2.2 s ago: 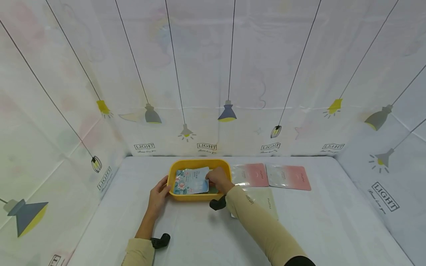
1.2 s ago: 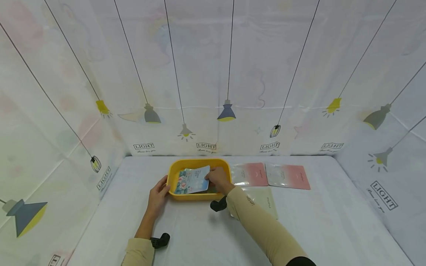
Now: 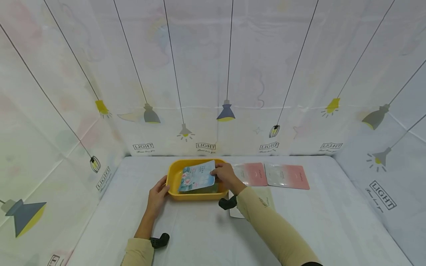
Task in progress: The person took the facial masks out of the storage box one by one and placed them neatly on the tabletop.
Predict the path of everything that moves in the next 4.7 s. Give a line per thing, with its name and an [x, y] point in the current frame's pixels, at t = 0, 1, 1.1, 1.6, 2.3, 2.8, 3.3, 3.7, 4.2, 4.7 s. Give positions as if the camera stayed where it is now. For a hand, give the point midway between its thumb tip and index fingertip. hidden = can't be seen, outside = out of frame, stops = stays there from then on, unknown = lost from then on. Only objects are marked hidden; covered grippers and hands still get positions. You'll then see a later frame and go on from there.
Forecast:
blue floral facial mask packet: [198, 177] [224, 170] [228, 170] [247, 174] [273, 186] [293, 196] [295, 201] [293, 204] [294, 205] [289, 202]
right hand: [216, 169] [242, 163] [245, 163] [265, 166] [290, 175] [308, 185] [314, 192] [315, 199] [318, 197] [302, 179]

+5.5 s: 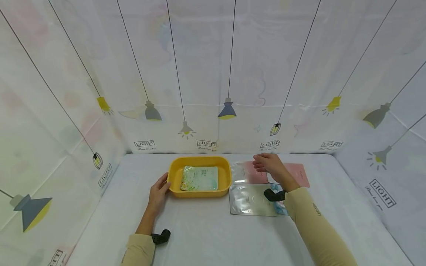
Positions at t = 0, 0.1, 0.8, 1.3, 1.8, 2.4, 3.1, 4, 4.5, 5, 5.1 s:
right hand: [258, 157] [254, 156] [231, 155] [221, 160] [216, 169] [215, 175] [214, 174] [211, 175] [214, 170] [224, 166] [226, 167]

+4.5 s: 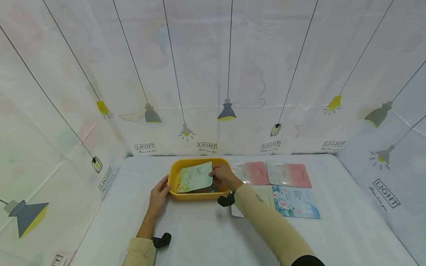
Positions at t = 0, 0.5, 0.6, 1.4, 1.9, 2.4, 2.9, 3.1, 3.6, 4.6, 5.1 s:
green floral facial mask packet: [196, 177] [203, 174] [205, 175] [239, 188] [258, 211] [258, 230] [256, 233] [251, 233] stops
right hand: [214, 171] [224, 168] [227, 169] [263, 181] [279, 204] [278, 222] [284, 227] [283, 221] [268, 194] [234, 163] [223, 163]

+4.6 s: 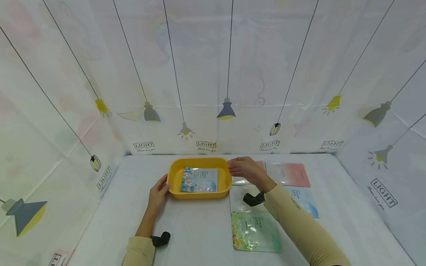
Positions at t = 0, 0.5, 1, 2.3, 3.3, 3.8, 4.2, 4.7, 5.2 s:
blue floral facial mask packet: [199, 180] [199, 180] [199, 180] [191, 179] [193, 178] [199, 175] [205, 173] [213, 175] [231, 184]
right hand: [233, 162] [223, 162] [217, 166] [212, 174] [211, 171] [218, 167] [224, 165] [233, 167] [250, 175]

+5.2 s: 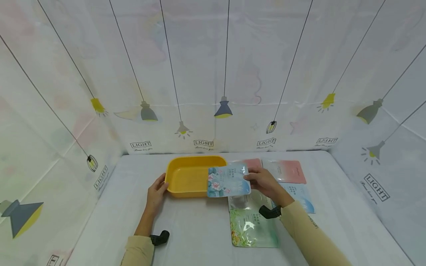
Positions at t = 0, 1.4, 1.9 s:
blue floral facial mask packet: [229, 181] [298, 229] [300, 230]
right hand: [248, 173] [317, 219] [321, 224]

